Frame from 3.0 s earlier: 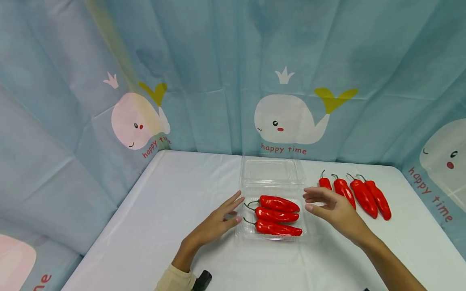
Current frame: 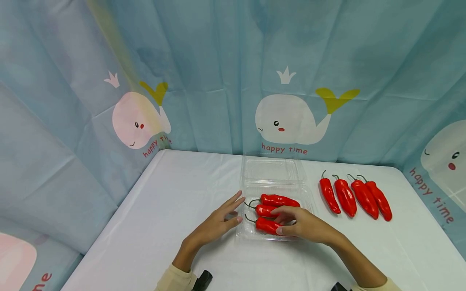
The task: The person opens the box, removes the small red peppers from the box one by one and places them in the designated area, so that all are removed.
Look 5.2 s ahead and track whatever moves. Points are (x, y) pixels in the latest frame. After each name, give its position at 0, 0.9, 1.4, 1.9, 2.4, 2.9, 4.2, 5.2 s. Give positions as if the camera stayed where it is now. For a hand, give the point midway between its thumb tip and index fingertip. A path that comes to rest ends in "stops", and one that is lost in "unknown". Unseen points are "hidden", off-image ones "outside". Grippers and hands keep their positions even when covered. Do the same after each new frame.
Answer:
red pepper: (275, 229) (277, 229) (278, 228) (281, 218) (290, 213) (300, 213) (335, 229) (344, 242)
right hand: (269, 226) (270, 227) (271, 224) (275, 215) (284, 205) (298, 203) (336, 217) (344, 231)

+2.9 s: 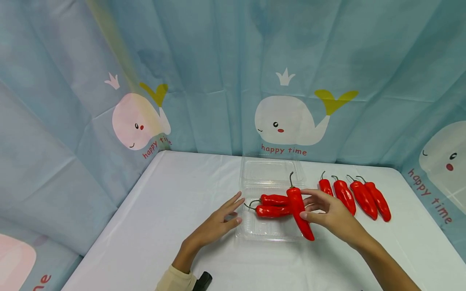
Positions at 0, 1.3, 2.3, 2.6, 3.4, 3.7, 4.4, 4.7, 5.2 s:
red pepper: (299, 213) (337, 231) (345, 243) stops
right hand: (297, 203) (336, 218) (344, 231) (345, 233) (343, 234) (342, 234) (343, 232) (345, 228) (342, 221)

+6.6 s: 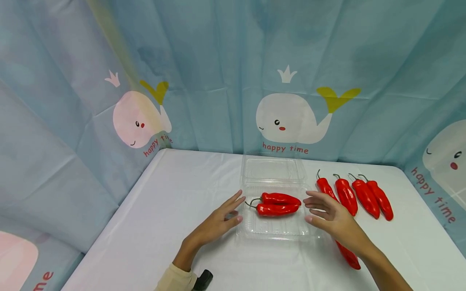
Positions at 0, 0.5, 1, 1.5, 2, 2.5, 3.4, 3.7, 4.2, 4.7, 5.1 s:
red pepper: (276, 210) (276, 210) (276, 210) (276, 210) (275, 212) (274, 215) (273, 218) (273, 218) (274, 214) (280, 210) (290, 209)
right hand: (302, 206) (290, 207) (279, 208) (274, 209) (272, 213) (270, 212) (267, 217) (268, 218) (270, 211) (277, 204) (288, 200)

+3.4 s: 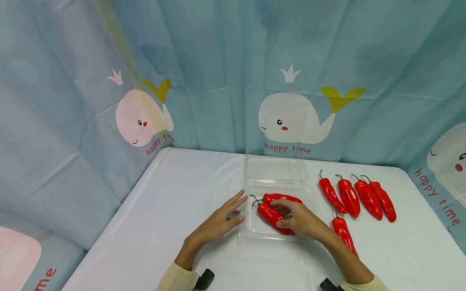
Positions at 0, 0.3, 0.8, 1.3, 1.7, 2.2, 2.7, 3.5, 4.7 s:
red pepper: (275, 218) (275, 218) (276, 214) (283, 210) (293, 209) (308, 214) (325, 219) (353, 230) (369, 244)
right hand: (269, 217) (270, 217) (272, 211) (279, 204) (290, 201) (306, 203) (323, 207) (353, 218) (368, 236)

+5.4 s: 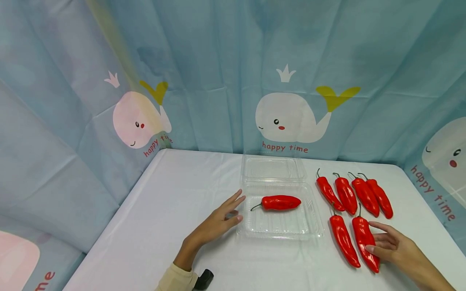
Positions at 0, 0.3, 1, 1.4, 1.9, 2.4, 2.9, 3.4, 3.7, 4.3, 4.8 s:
right hand: (365, 237) (367, 239) (371, 230) (366, 217) (349, 212) (329, 204) (314, 197) (301, 197) (293, 199) (282, 199) (276, 200)

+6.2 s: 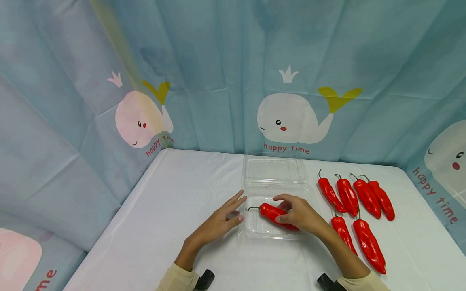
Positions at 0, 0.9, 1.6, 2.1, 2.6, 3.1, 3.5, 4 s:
red pepper: (279, 216) (282, 213) (297, 203) (318, 205) (339, 209) (361, 219) (374, 226) (385, 233)
right hand: (271, 212) (275, 208) (294, 195) (317, 197) (339, 201) (363, 209) (377, 215) (389, 224)

